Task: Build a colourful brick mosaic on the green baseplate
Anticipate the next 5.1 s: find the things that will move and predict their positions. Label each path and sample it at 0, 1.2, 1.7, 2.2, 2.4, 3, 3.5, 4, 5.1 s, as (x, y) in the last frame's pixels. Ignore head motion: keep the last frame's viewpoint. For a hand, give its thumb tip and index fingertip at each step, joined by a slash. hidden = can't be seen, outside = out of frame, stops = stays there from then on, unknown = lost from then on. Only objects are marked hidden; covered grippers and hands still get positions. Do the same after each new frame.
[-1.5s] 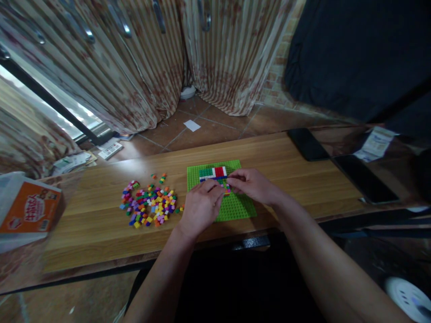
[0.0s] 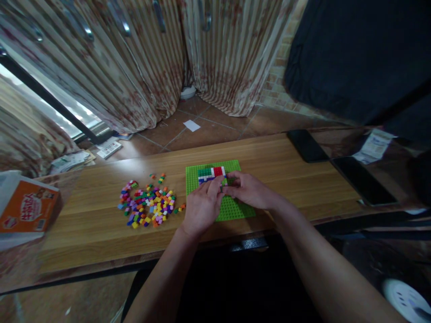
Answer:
left hand: (220, 193)/(223, 178) (181, 195)/(185, 195) (180, 205)/(182, 211) (209, 195)/(214, 194) (216, 195)/(219, 193) (216, 193)/(217, 194) (216, 192)/(219, 194) (213, 192)/(215, 182) (178, 204)/(182, 206)
right hand: (221, 191)/(221, 181) (229, 178)/(230, 176) (226, 180)/(226, 180) (225, 180)/(224, 180) (222, 182)/(221, 181) (223, 184)/(221, 183) (220, 191)/(220, 181) (219, 190)/(220, 181) (223, 182)/(225, 178)

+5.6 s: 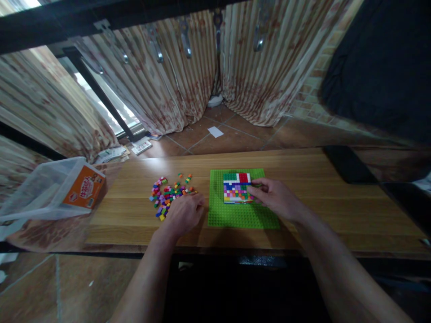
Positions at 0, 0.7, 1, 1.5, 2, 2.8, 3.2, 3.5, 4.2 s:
left hand: (199, 206)/(201, 210) (238, 199)/(242, 193) (239, 200)/(243, 190) (240, 197)/(245, 185) (240, 197)/(244, 182) (239, 197)/(246, 180) (209, 188)/(216, 180) (193, 193)/(194, 198) (208, 187)/(209, 192)
right hand: (246, 189)/(247, 186) (246, 190)/(245, 186) (247, 191)/(246, 186) (246, 191)/(246, 187) (240, 194)/(242, 181) stops

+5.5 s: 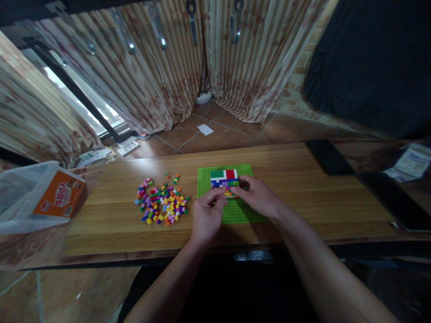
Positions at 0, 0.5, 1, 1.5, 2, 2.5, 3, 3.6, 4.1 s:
left hand: (225, 195)/(228, 193) (226, 194)/(225, 191) (227, 195)/(226, 191) (226, 195)/(224, 191) (213, 190)/(213, 188) (219, 196)/(224, 195) (220, 196)/(225, 195) (221, 196)/(225, 196) (219, 195)/(217, 185)

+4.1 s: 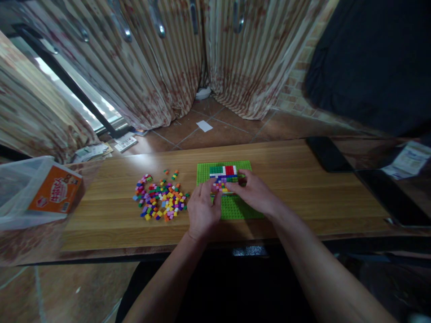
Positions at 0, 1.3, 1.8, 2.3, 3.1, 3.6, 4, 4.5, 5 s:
left hand: (218, 191)/(216, 181) (219, 192)/(209, 175) (170, 193)/(179, 184) (166, 192)/(173, 191) (214, 192)/(216, 191) (216, 190)/(217, 191) (214, 188)/(212, 185) (217, 186)/(212, 183) (216, 184)/(212, 184)

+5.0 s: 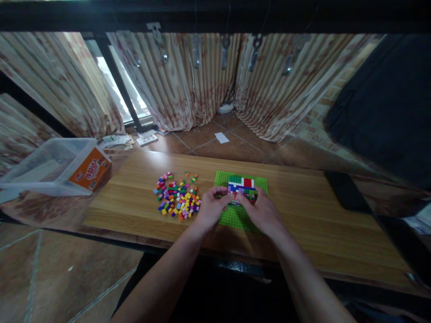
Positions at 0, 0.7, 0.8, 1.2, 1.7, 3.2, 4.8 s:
left hand: (235, 195)/(230, 194) (199, 200)/(204, 201) (201, 202)/(206, 203) (212, 201)/(217, 203) (224, 206)/(228, 209) (226, 205)/(227, 205) (171, 184)/(173, 180)
right hand: (239, 194)/(252, 186) (237, 198)/(238, 184) (236, 198)/(238, 185) (237, 198)/(237, 184) (236, 197)/(237, 184) (229, 200)/(237, 183) unknown

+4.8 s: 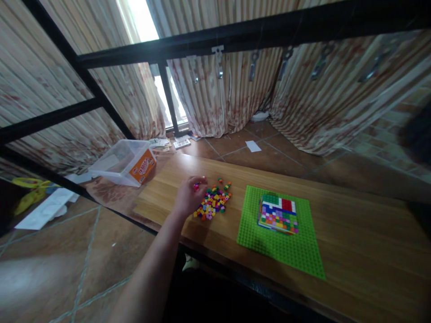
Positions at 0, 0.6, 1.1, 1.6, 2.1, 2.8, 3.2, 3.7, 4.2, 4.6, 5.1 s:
small pink brick: hidden hidden hidden (276, 191) (275, 188) hidden hidden hidden (267, 194) (267, 194) hidden
left hand: (207, 186)/(209, 183) (227, 196)/(229, 199) (242, 194)/(241, 195) (277, 194)/(276, 192) (257, 195)/(260, 189) (261, 204)/(260, 187) (264, 205)/(263, 187) (254, 202)/(256, 186) (226, 194)/(230, 194) (254, 194)/(259, 196) (273, 197)/(266, 192)

